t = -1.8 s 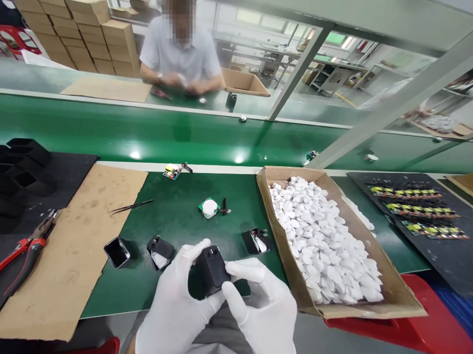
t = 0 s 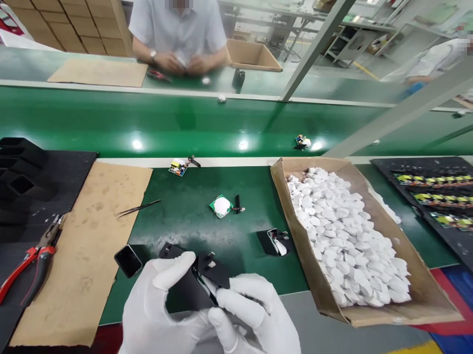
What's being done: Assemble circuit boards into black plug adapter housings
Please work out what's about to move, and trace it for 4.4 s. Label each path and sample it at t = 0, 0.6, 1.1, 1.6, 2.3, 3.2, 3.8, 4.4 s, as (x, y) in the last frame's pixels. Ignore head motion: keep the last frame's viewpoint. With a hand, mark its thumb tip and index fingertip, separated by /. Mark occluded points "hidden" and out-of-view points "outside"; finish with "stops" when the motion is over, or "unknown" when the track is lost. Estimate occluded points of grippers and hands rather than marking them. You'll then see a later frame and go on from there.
black plug adapter with pronged cover: (201, 282) (176, 284) (195, 286) (205, 288) (215, 302) outside outside (220, 353)
left hand: (216, 294)/(189, 257) (183, 278)/(168, 266) (185, 286)/(185, 285) (188, 296)/(186, 300) unknown
right hand: (220, 306)/(217, 292) (199, 299)/(196, 283) (207, 297)/(211, 281) (217, 301)/(223, 288) (241, 298)/(241, 285) outside/(228, 348) outside outside

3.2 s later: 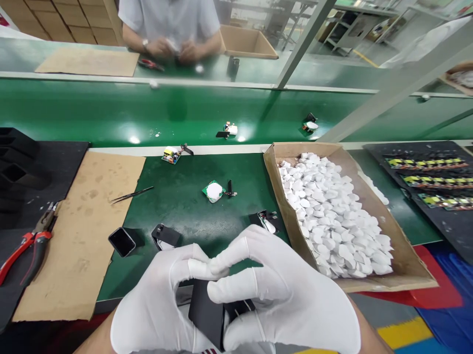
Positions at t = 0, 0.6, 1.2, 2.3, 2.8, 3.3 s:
black plug adapter with pronged cover: (210, 311) (206, 313) (206, 309) (205, 308) (206, 293) (219, 298)
left hand: (214, 309)/(221, 285) (200, 297)/(228, 281) (206, 299)/(224, 277) (210, 329)/(218, 282) (208, 280)/(196, 265) (207, 307)/(201, 272)
right hand: (212, 343)/(211, 299) (221, 327)/(209, 317) (211, 337)/(203, 308) (215, 333)/(210, 308) unknown

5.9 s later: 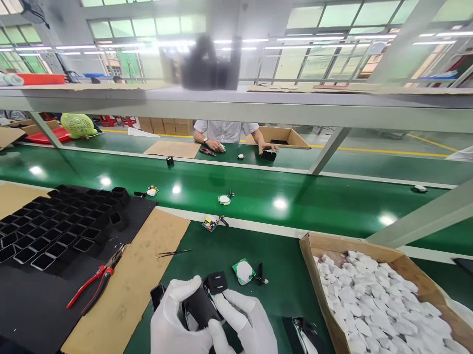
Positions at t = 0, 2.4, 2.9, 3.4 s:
black plug adapter with pronged cover: (203, 301) (68, 353) outside outside
black tweezers: (174, 253) (157, 247) (176, 332) outside
left hand: (208, 308)/(197, 284) outside/(90, 336) (115, 349)/outside outside
right hand: (217, 315)/(215, 293) (168, 251)/(167, 247) (196, 327)/(189, 327) outside

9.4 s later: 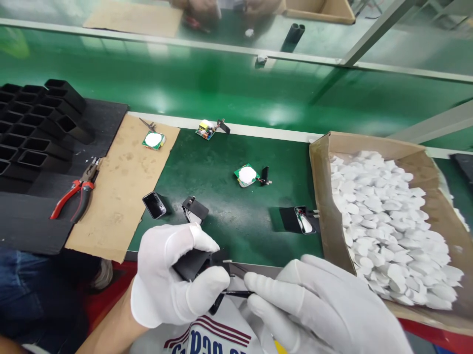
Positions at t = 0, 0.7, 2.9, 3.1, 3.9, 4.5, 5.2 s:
black plug adapter with pronged cover: (203, 270) hidden (263, 50) (251, 40) (215, 21) stops
empty black adapter housing: (156, 205) (156, 205) (156, 205) (156, 205) (153, 199) (204, 74) (247, 64)
circuit board with black plug cover: (210, 129) (210, 129) (210, 129) (210, 129) (201, 137) (250, 31) hidden
left hand: (234, 261)/(216, 258) (159, 184)/(189, 205) unknown

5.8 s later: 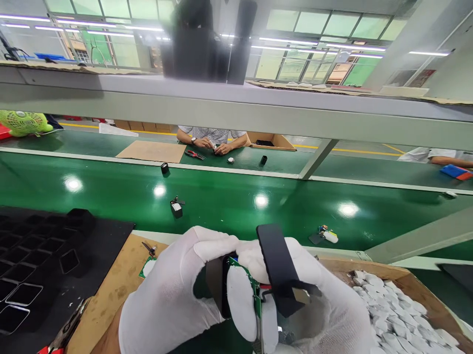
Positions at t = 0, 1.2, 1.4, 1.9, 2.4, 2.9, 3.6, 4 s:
left hand: (234, 280)/(239, 247) (240, 284)/(245, 244) (242, 285)/(242, 244) (241, 283)/(243, 247) (237, 287)/(245, 244) (240, 285)/(243, 245) (243, 286)/(245, 244) (243, 287)/(244, 245)
right hand: outside/(250, 273) (228, 339)/(243, 291) outside/(240, 282) (226, 351)/(239, 268) (230, 353)/(240, 277) (230, 345)/(241, 266) (228, 333)/(240, 262) (226, 323)/(239, 258)

